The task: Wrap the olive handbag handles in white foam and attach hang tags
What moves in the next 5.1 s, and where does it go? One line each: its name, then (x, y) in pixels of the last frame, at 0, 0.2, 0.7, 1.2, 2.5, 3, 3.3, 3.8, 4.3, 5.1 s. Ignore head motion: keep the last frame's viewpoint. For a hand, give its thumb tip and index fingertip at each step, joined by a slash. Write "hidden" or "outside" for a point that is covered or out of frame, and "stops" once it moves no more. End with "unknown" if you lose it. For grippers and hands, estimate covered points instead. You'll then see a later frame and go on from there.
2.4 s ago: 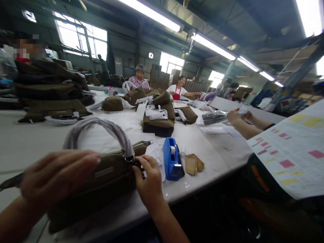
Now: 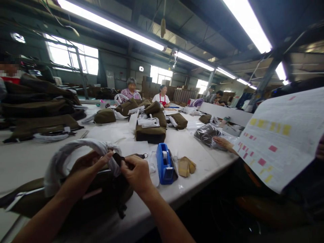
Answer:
olive handbag with foam-wrapped handles: (78, 194) (79, 194) (75, 193) (77, 185) (80, 177) (73, 179) (75, 178) (72, 179) stops
leopard-print bag charm with dark cords: (122, 179) (121, 183) (118, 187) (126, 187) (115, 181) (112, 181) stops
left hand: (114, 156)/(113, 154) (115, 155)/(113, 156) (114, 154)/(110, 160) (106, 164)/(99, 164) (106, 180)/(104, 173) (103, 180)/(104, 173) (103, 178)/(105, 172) (103, 178)/(103, 171) (101, 170)/(99, 161) (106, 173)/(105, 170)
right hand: (122, 163)/(121, 169) (128, 168)/(125, 170) (119, 171)/(117, 170) (128, 184)/(134, 178) (145, 160)/(144, 154) (144, 151)/(146, 145) (143, 169)/(138, 168) (144, 177)/(140, 180) (139, 160)/(137, 156) (112, 178)/(117, 171)

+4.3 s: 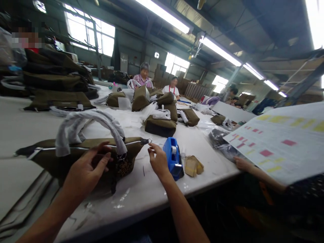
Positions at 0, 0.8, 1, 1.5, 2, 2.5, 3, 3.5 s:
leopard-print bag charm with dark cords: (120, 169) (121, 169) (120, 169) (124, 178) (122, 172) (121, 172) (121, 171) (117, 177)
left hand: (112, 155)/(110, 145) (116, 159)/(115, 155) (117, 162)/(116, 155) (116, 154)/(113, 148) (118, 143)/(113, 139) (120, 141)/(113, 141) (125, 144)/(115, 145) (123, 147)/(116, 148)
right hand: (149, 150)/(147, 146) (121, 164)/(127, 158) (123, 165)/(128, 159) (123, 166)/(126, 162) (125, 165)/(127, 163) (128, 164)/(129, 161) (132, 162)/(130, 159) (122, 161)/(118, 155)

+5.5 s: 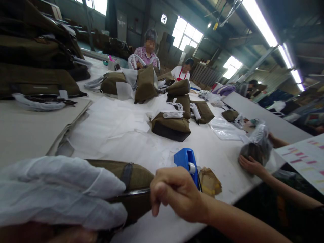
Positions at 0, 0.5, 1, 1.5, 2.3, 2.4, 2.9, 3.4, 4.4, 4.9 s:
olive handbag with foam-wrapped handles: (81, 199) (64, 216) (60, 234) outside outside outside outside outside outside outside
leopard-print bag charm with dark cords: hidden outside outside outside outside outside outside outside outside (118, 242)
right hand: (154, 188)/(156, 209) outside outside (161, 199)/(157, 200) outside outside outside outside (139, 238)/(128, 235) (138, 231)/(126, 232)

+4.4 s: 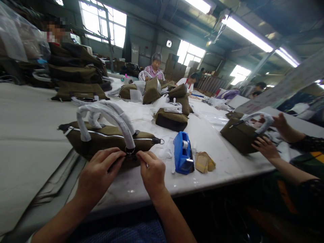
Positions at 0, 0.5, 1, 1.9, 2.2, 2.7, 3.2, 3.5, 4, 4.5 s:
left hand: (122, 160)/(123, 154) (124, 158)/(127, 153) (120, 157)/(124, 158) (126, 162)/(122, 154) (127, 160)/(124, 153) (126, 160)/(124, 152) (127, 155)/(125, 154) (114, 149)/(113, 149) (118, 151)/(118, 148) (132, 161)/(134, 158)
right hand: (140, 156)/(134, 154) (140, 154)/(133, 151) (140, 158)/(136, 155) (136, 159)/(133, 160) (135, 158)/(133, 157) (135, 158)/(132, 157) (135, 157)/(131, 154) (144, 161)/(144, 164) (157, 163)/(154, 161) (150, 159)/(149, 158)

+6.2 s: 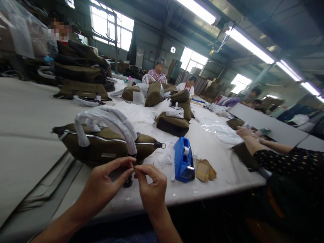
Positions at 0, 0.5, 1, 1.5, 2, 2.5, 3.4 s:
leopard-print bag charm with dark cords: (131, 172) (131, 172) (134, 171) (131, 172) (125, 166) (125, 162) (133, 179)
white foam sheet: hidden hidden hidden hidden hidden (168, 138) (164, 179)
left hand: (133, 169)/(134, 161) (113, 166)/(111, 163) (132, 171)/(127, 165) (123, 167)/(127, 164) (121, 163)/(126, 171) (123, 162)/(125, 167) (139, 173)/(138, 171)
right hand: (139, 169)/(134, 169) (143, 173)/(142, 166) (141, 168)/(139, 164) (136, 170)/(133, 165) (164, 147)/(164, 144) (178, 147)/(176, 146) (179, 200)/(173, 174)

